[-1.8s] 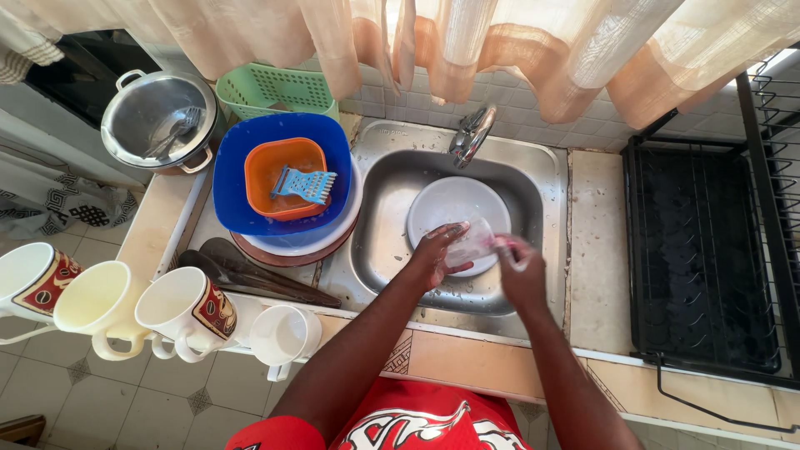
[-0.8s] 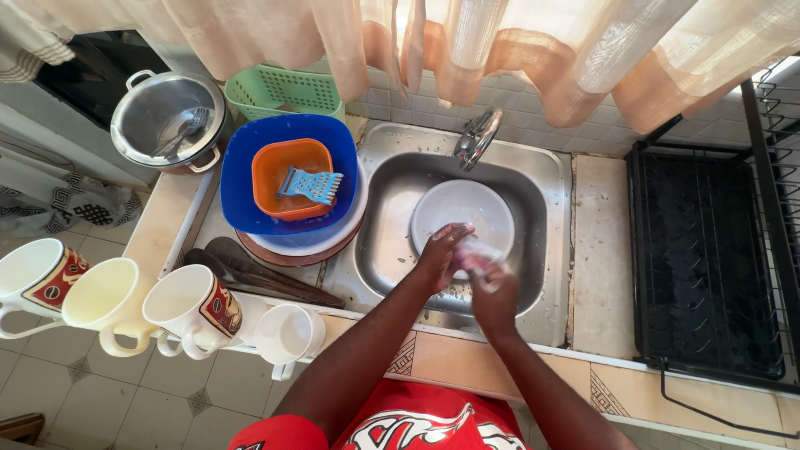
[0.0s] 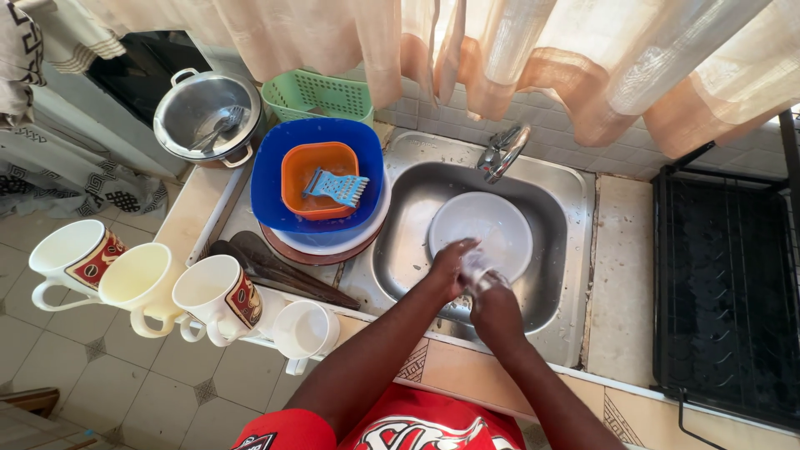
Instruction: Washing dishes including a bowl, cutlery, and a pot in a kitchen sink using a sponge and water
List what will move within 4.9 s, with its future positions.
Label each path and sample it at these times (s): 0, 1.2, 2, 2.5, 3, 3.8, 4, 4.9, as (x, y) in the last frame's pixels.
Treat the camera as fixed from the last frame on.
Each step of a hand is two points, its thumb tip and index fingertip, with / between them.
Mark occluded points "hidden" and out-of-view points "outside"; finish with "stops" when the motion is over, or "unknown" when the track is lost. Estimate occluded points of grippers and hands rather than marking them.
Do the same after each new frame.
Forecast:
clear plastic cup: (476, 269) (482, 274) (502, 258) (500, 259) (484, 238) (457, 206) (425, 168) (406, 136)
pink dish sponge: (476, 278) (480, 278) (527, 267) (528, 258) (533, 283) (464, 218) (430, 173) (440, 192)
left hand: (478, 240)/(475, 244) (481, 243)/(468, 238) (478, 229)/(482, 237) (481, 235)/(484, 242) (458, 228)/(466, 240) (431, 230)/(444, 237) (428, 229)/(441, 235) (435, 234)/(441, 239)
right hand: (474, 290)/(469, 284) (482, 276)/(478, 262) (496, 265)/(519, 265) (507, 249)/(522, 249) (520, 265)/(528, 257) (439, 227)/(453, 201) (406, 186)/(424, 158) (428, 185)/(441, 171)

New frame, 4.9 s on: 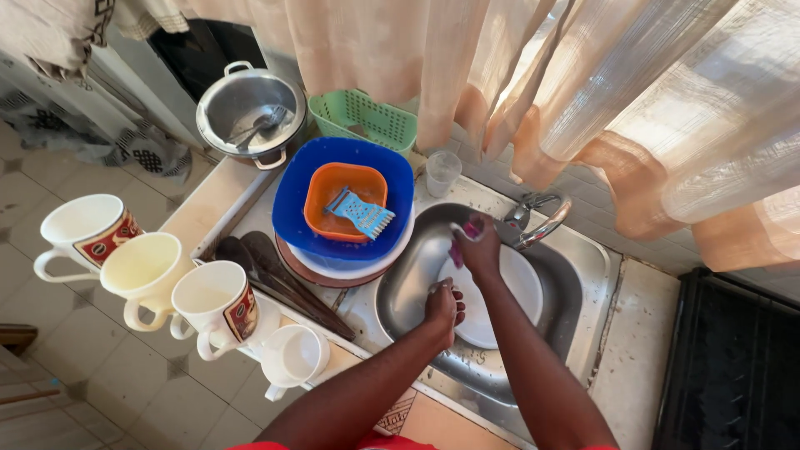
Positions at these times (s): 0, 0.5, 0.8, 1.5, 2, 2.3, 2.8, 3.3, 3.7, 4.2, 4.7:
pink dish sponge: (464, 240) (503, 286) (506, 281) (514, 252) (509, 252) (525, 258) (534, 260) (537, 254) (524, 253) (510, 250) (523, 296)
white shallow bowl: (492, 295) (487, 296) (488, 300) (499, 305) (494, 296) (495, 295) (501, 293) (514, 302) (517, 334) (516, 334) (506, 305)
left hand: (448, 280)/(453, 287) (445, 280)/(439, 293) (453, 292)/(447, 299) (462, 306)/(446, 293) (453, 305)/(439, 285) (450, 304)/(437, 282) (448, 298)/(440, 280) (463, 311)/(458, 305) (476, 329)/(473, 322) (474, 327)/(468, 312) (474, 318)/(459, 299)
right hand: (453, 230)/(469, 219) (519, 278)/(524, 281) (520, 267)/(526, 268) (520, 213)/(517, 229) (504, 220)/(509, 228) (515, 228)/(517, 239) (522, 222)/(525, 232) (524, 222)/(531, 228) (521, 222)/(527, 227) (518, 220)/(511, 231) (519, 290)/(535, 276)

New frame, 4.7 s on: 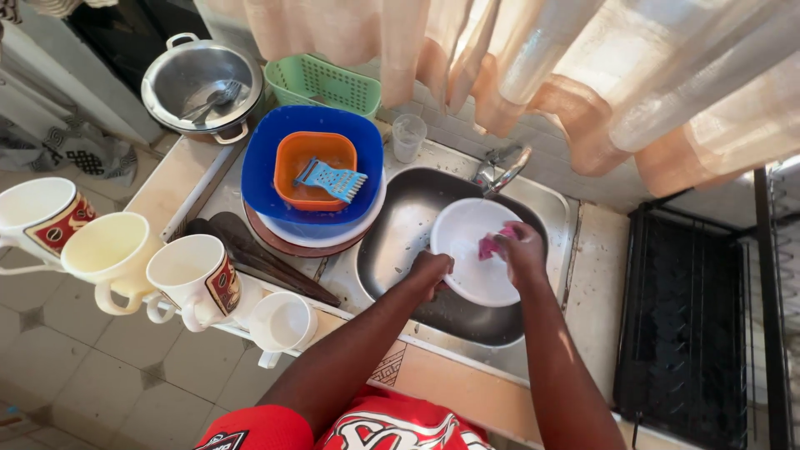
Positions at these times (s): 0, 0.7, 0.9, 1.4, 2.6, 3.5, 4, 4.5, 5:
pink dish sponge: (495, 241) (497, 251) (515, 245) (534, 248) (480, 237) (482, 249) (480, 242) (481, 291) (475, 275)
white shallow bowl: (481, 251) (495, 264) (511, 277) (509, 264) (521, 269) (525, 270) (533, 268) (529, 261) (522, 254)
left hand: (452, 269)/(436, 255) (458, 272)/(445, 252) (467, 279)/(467, 247) (468, 273)/(466, 242) (468, 283)/(474, 256) (472, 273)/(477, 259) (473, 266)/(482, 248) (477, 238)/(481, 244) (479, 238)/(475, 234)
right hand: (491, 236)/(504, 222) (501, 273)/(505, 268) (500, 251)/(509, 244) (528, 265)/(540, 255) (484, 248)/(475, 234) (479, 263)/(487, 261) (478, 258)/(477, 243) (488, 303)/(480, 302) (472, 287)/(469, 272)

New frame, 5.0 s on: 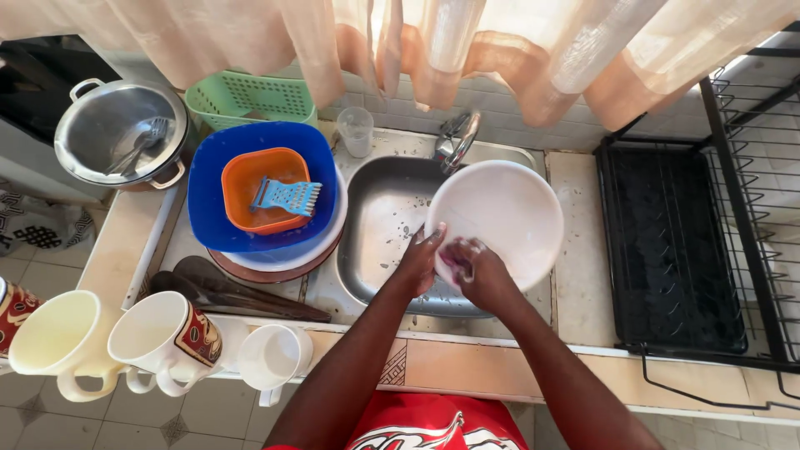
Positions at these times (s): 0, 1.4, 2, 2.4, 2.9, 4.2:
pink dish sponge: (455, 260) (513, 242) (461, 267) (514, 231) (508, 238) (442, 228)
left hand: (449, 223)/(445, 218) (451, 257)/(447, 233) (447, 261)/(445, 228) (449, 266)/(446, 231) (447, 263)/(445, 231) (447, 264)/(449, 237)
right hand: (454, 272)/(448, 259) (519, 263)/(507, 259) (467, 283)/(458, 270) (523, 255)/(513, 243) (513, 258)/(505, 252) (441, 243)/(438, 221)

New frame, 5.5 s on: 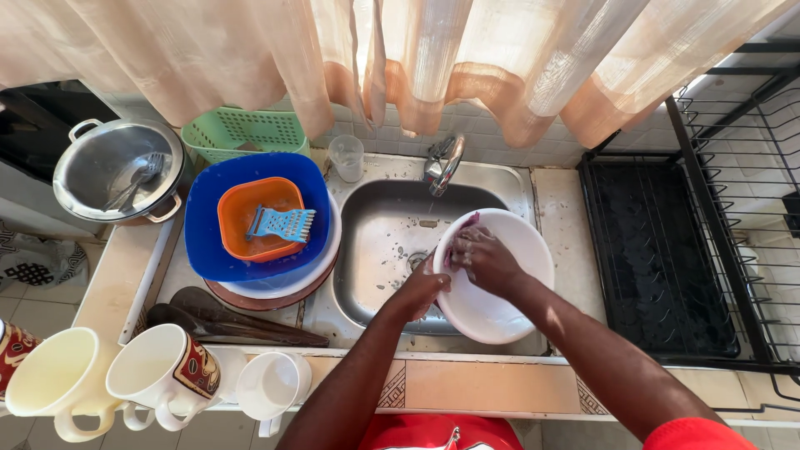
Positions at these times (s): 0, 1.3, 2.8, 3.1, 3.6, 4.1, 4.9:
pink dish sponge: (462, 238) (452, 288) (449, 251) (465, 295) (531, 260) (496, 212) (452, 238)
white shallow bowl: (494, 275) (486, 250) (497, 259) (485, 247) (484, 262) (495, 278) (492, 277)
left hand: (449, 291)/(456, 259) (449, 259)/(439, 239) (454, 279)/(456, 240) (445, 271)/(439, 239) (439, 280)/(439, 249) (446, 285)/(452, 257) (449, 291)/(453, 251)
right hand: (466, 260)/(454, 266) (449, 301)/(445, 279) (441, 257)/(447, 246) (457, 316)/(456, 293) (552, 279)/(532, 274) (499, 225)/(485, 224) (462, 257)/(458, 252)

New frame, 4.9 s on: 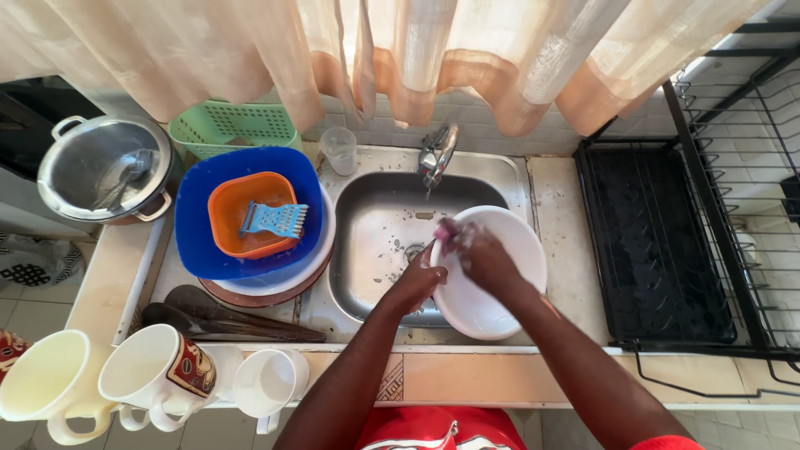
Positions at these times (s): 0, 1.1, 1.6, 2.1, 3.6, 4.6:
pink dish sponge: (449, 234) (507, 231) (501, 261) (496, 206) (486, 319) (429, 211)
white shallow bowl: (489, 273) (485, 254) (484, 250) (494, 263) (478, 268) (396, 231)
left hand: (446, 288)/(450, 247) (439, 280)/(441, 241) (441, 276)/(441, 237) (441, 284)/(445, 247) (426, 248)/(433, 234) (378, 236)/(375, 226)
right hand: (458, 252)/(455, 247) (510, 249)/(511, 231) (504, 283)/(508, 272) (494, 218)/(485, 217) (486, 309)/(492, 321) (431, 204)/(426, 203)

